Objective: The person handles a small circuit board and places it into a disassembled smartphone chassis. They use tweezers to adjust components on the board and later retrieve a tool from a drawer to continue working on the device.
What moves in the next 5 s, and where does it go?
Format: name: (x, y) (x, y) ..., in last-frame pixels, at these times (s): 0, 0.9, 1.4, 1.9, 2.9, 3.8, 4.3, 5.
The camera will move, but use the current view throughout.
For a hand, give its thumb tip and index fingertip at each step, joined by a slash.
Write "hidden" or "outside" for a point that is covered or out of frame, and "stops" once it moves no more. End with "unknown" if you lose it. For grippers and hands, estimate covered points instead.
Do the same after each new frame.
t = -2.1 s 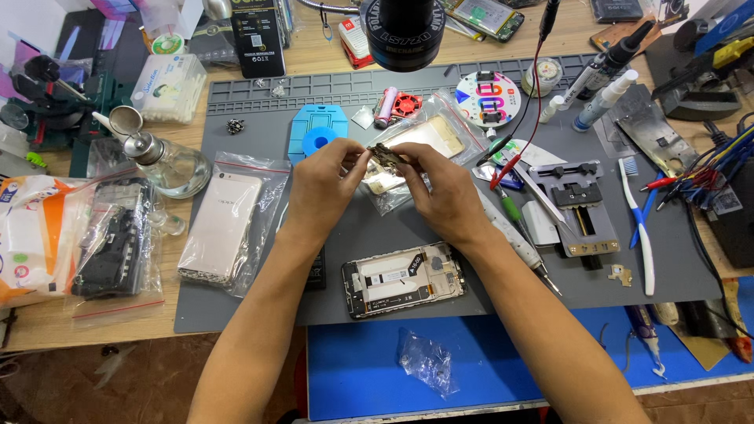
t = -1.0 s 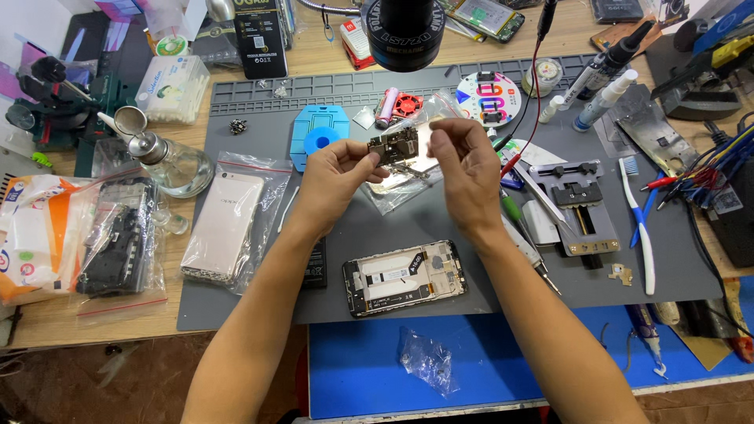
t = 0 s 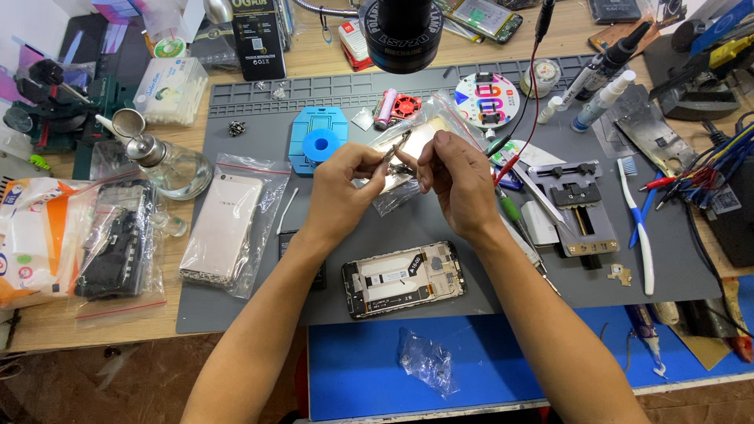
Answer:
left hand: (386, 167)/(383, 159) (392, 170)/(386, 158) (391, 168)/(389, 160) (374, 150)/(378, 148) stops
right hand: (443, 134)/(417, 158) (428, 147)/(410, 167) (442, 138)/(426, 157) (434, 133)/(434, 122) (424, 145)/(423, 127) stops

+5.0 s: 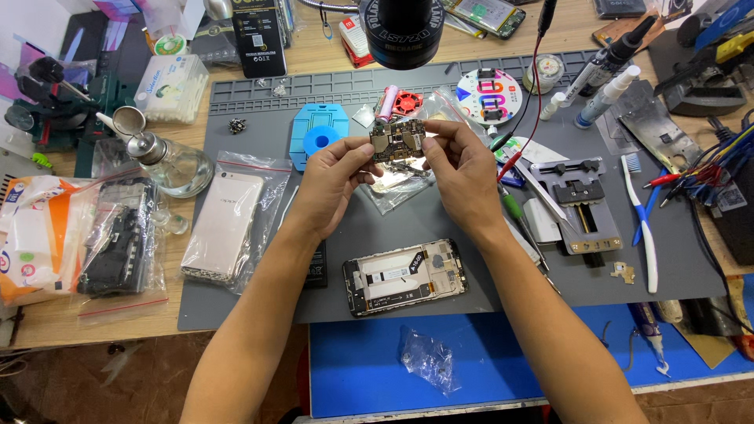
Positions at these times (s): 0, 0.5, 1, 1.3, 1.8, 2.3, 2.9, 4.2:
small circuit board: (397, 140) (397, 140) (396, 139) (396, 139) (396, 138) (396, 143) (382, 142) (381, 145)
left hand: (370, 147)/(378, 141) (370, 148)/(378, 141) (368, 148)/(376, 140) (368, 148)/(376, 139) (368, 147)/(376, 139) (367, 148)/(375, 140) (352, 144)/(361, 117) (367, 149)/(365, 130)
right hand: (427, 140)/(424, 122) (427, 140)/(424, 121) (437, 137)/(426, 122) (437, 136)/(426, 120) (432, 138)/(425, 122) (418, 142)/(423, 124) (401, 163)/(400, 156) (402, 165)/(396, 162)

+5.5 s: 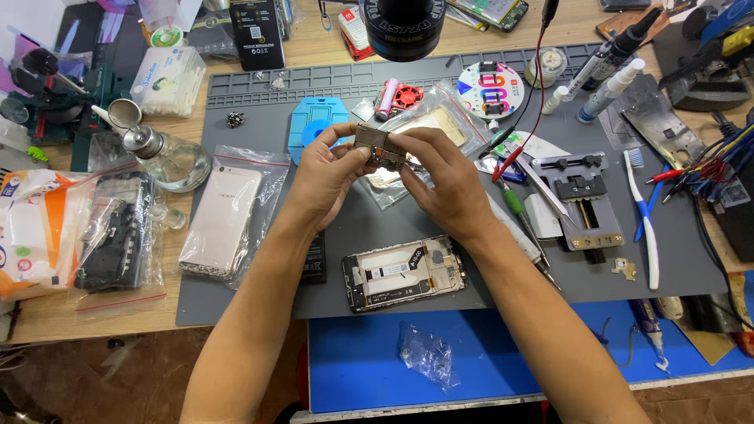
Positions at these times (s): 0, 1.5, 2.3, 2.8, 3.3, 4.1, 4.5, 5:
small circuit board: (381, 146) (485, 232) (396, 233) (389, 242) (385, 251) (381, 245) (375, 252) (373, 244)
open smartphone chassis: (403, 273) (411, 250) (379, 277) (376, 285) (375, 289) (372, 286) (367, 290) (372, 284)
left hand: (367, 151)/(365, 128) (420, 289)/(394, 221) (366, 267)/(376, 238) (364, 264)/(382, 245) (354, 266)/(381, 243) (346, 261)/(373, 243) (343, 257)/(366, 236) (345, 247)/(369, 231)
right hand: (403, 160)/(390, 136) (504, 247)/(516, 226) (425, 230)/(429, 217) (412, 238)/(419, 222) (409, 239)/(422, 227) (407, 232)/(415, 223) (400, 242)/(408, 231) (398, 230)/(405, 218)

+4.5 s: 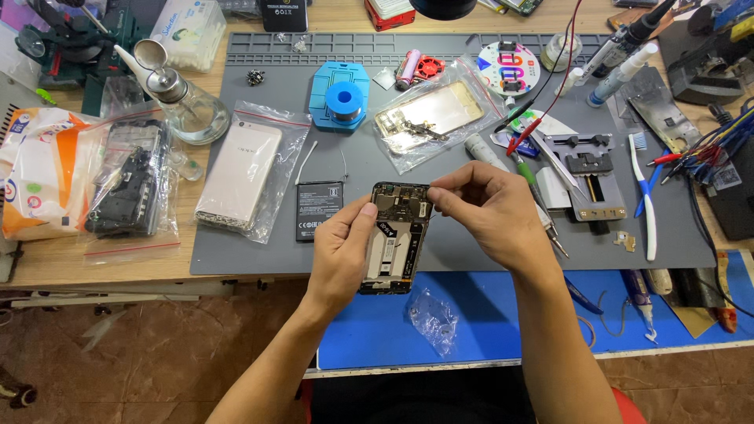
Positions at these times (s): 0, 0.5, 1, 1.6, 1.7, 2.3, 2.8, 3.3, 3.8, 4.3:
small circuit board: (402, 204) (400, 197) (399, 192) (396, 190) (397, 188) (413, 206) (410, 206) stops
open smartphone chassis: (394, 239) (398, 234) (398, 232) (397, 229) (397, 228) (409, 244) stops
left hand: (372, 205)/(394, 188) (374, 196)/(397, 184) (372, 191)/(396, 179) (368, 189)/(390, 176) (368, 190)/(389, 175) (381, 208)/(406, 189) (376, 210)/(401, 192) (377, 211)/(402, 193) (385, 221)/(407, 194) (385, 209)/(408, 193)
right hand: (426, 196)/(433, 187) (425, 184)/(431, 175) (423, 183)/(430, 165) (430, 184)/(429, 176) (431, 183)/(428, 172) (437, 192)/(447, 189) stops

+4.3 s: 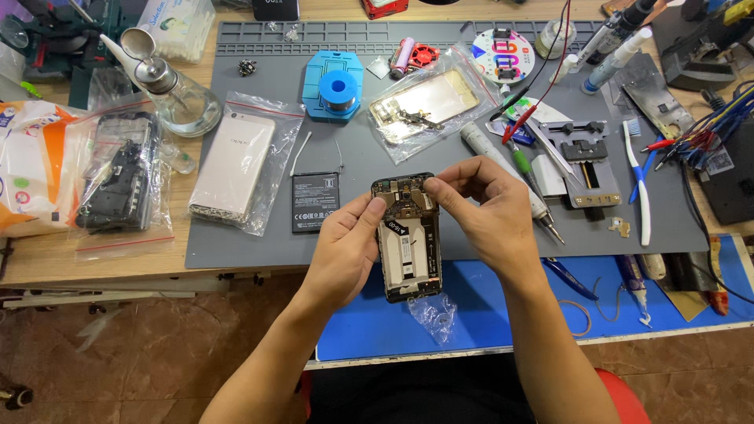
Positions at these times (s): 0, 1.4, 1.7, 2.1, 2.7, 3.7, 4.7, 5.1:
small circuit board: (404, 197) (407, 202) (408, 201) (409, 200) (404, 203) (394, 203) (379, 189) (370, 203)
open smartphone chassis: (408, 238) (406, 240) (405, 238) (406, 238) (399, 239) (393, 242) (389, 231) (383, 243)
left hand: (382, 198)/(405, 181) (376, 199)/(403, 193) (377, 199)/(405, 191) (383, 212)/(403, 188) (382, 212)/(404, 188) (387, 198)/(398, 183) (364, 189)/(372, 183) (377, 198)/(372, 187)
right hand: (425, 182)/(440, 177) (433, 187)/(439, 184) (431, 186)/(439, 183) (431, 185)/(440, 181) (422, 190)/(435, 186) (418, 189)/(420, 189) (410, 217)/(412, 189) (398, 236)/(402, 207)

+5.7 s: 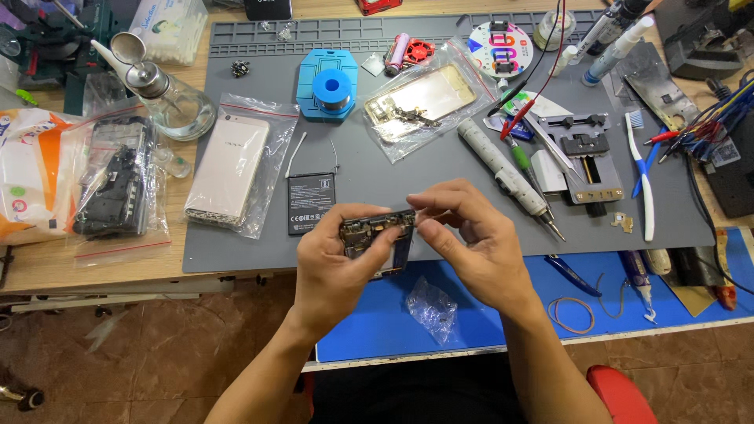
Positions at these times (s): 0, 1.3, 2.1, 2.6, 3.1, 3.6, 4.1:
small circuit board: (377, 230) (390, 229) (396, 211) (402, 134) (402, 145) (404, 149) (398, 137)
open smartphone chassis: (379, 244) (390, 238) (396, 222) (403, 179) (410, 189) (412, 193) (409, 178)
left hand: (396, 236)/(386, 215) (378, 239)/(385, 217) (374, 213)/(381, 204) (391, 123)/(386, 120) (395, 134)/(391, 132) (395, 146)/(398, 140) (386, 139)/(389, 128)
right hand: (421, 223)/(416, 201) (399, 228)/(404, 215) (416, 208)/(414, 195) (431, 104)/(415, 111) (433, 132)/(424, 130) (428, 146)/(427, 140) (417, 148)/(416, 143)

